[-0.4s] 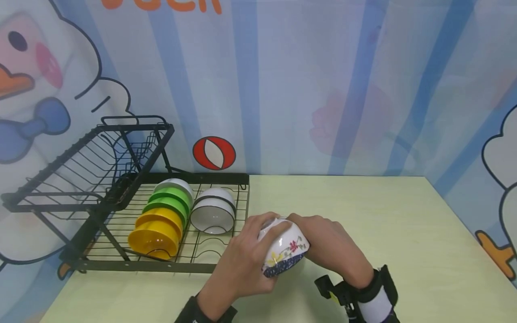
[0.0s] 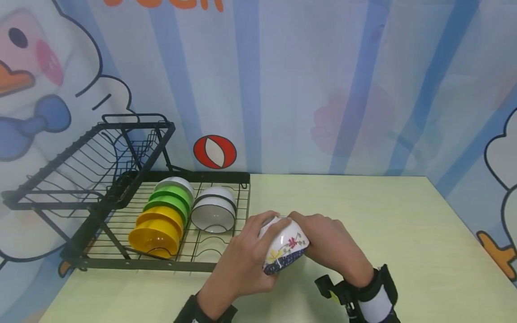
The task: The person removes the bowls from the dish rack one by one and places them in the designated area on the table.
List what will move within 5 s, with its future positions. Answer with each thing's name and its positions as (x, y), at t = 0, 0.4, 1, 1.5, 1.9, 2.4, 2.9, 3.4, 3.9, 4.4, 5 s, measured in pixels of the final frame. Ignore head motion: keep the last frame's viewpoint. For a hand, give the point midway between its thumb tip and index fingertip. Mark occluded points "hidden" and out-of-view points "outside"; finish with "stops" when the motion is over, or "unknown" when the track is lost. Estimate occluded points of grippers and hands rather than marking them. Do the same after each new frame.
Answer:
white bowl with floral pattern and blue band: (284, 246) (283, 243) (281, 237) (282, 239) (281, 235) (279, 232) (277, 231) (276, 230) (280, 232) (283, 234) (285, 234)
left hand: (282, 239) (283, 236) (281, 227) (279, 222) (278, 221) (277, 221) (276, 221) (273, 219) (258, 215) (243, 212) (230, 211)
right hand: (287, 228) (288, 227) (290, 223) (289, 220) (288, 216) (290, 219) (292, 222) (292, 221) (295, 222) (299, 221) (306, 219)

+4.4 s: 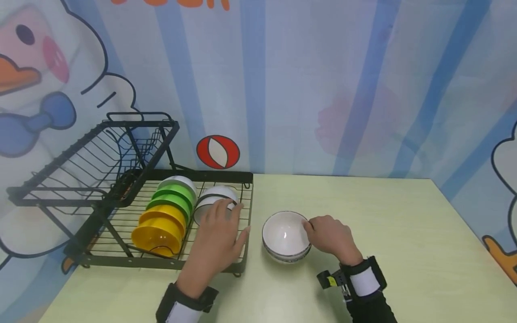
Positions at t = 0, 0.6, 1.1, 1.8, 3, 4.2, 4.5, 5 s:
left hand: (246, 212) (232, 211) (229, 211) (227, 213) (225, 216) (220, 211) (216, 209) (211, 207)

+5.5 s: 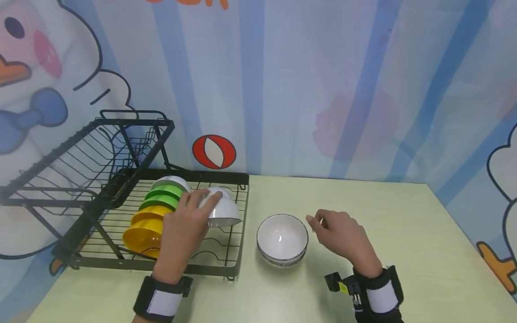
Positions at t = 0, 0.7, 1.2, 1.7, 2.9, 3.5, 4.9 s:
white bowl with dark rim: (220, 211) (225, 214) (227, 216) (233, 219) (247, 226) (255, 229) (270, 230)
left hand: (217, 204) (222, 202) (224, 203) (228, 205) (237, 210) (246, 215) (252, 216)
right hand: (307, 221) (307, 221) (305, 222) (304, 222) (286, 236) (275, 243) (284, 225)

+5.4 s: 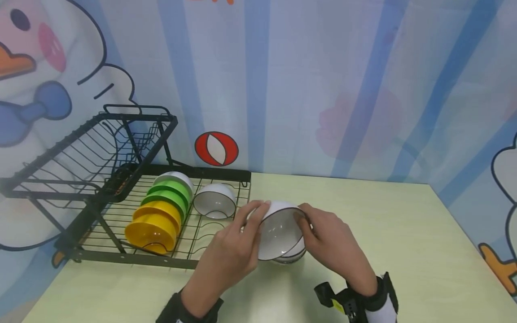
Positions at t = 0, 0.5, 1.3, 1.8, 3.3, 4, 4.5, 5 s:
white bowl with dark rim: (279, 231) (288, 233) (317, 224) (326, 223) (337, 222) (338, 222) stops
left hand: (264, 214) (280, 222) (281, 226) (278, 226) (276, 230) stops
right hand: (291, 214) (298, 208) (324, 208) (332, 207) (341, 209) (343, 210) stops

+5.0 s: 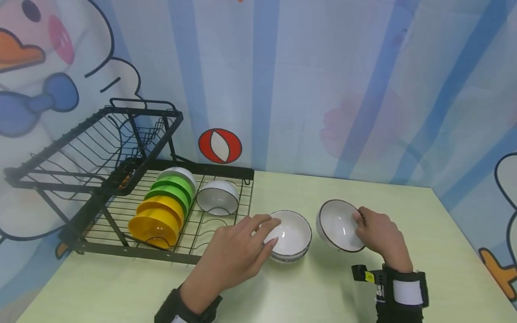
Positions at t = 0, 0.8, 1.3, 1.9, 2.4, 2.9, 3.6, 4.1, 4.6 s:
white bowl with dark rim: (341, 227) (338, 231) (338, 236) stops
left hand: (276, 227) (276, 227) (276, 227) (275, 226) (273, 225) (261, 217) (245, 207) (234, 202) (230, 202)
right hand: (346, 215) (345, 219) (345, 223) (345, 228) (345, 227) (347, 208) (338, 207) (332, 207) (331, 206)

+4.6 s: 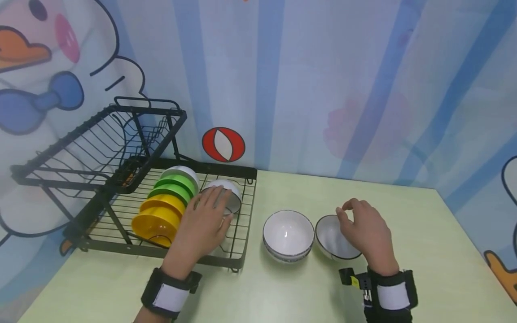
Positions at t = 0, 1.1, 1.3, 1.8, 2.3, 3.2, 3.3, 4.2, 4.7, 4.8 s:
left hand: (233, 201) (228, 198) (228, 195) (228, 192) (230, 190) (236, 187) (237, 187) (231, 190) (229, 185) (228, 183)

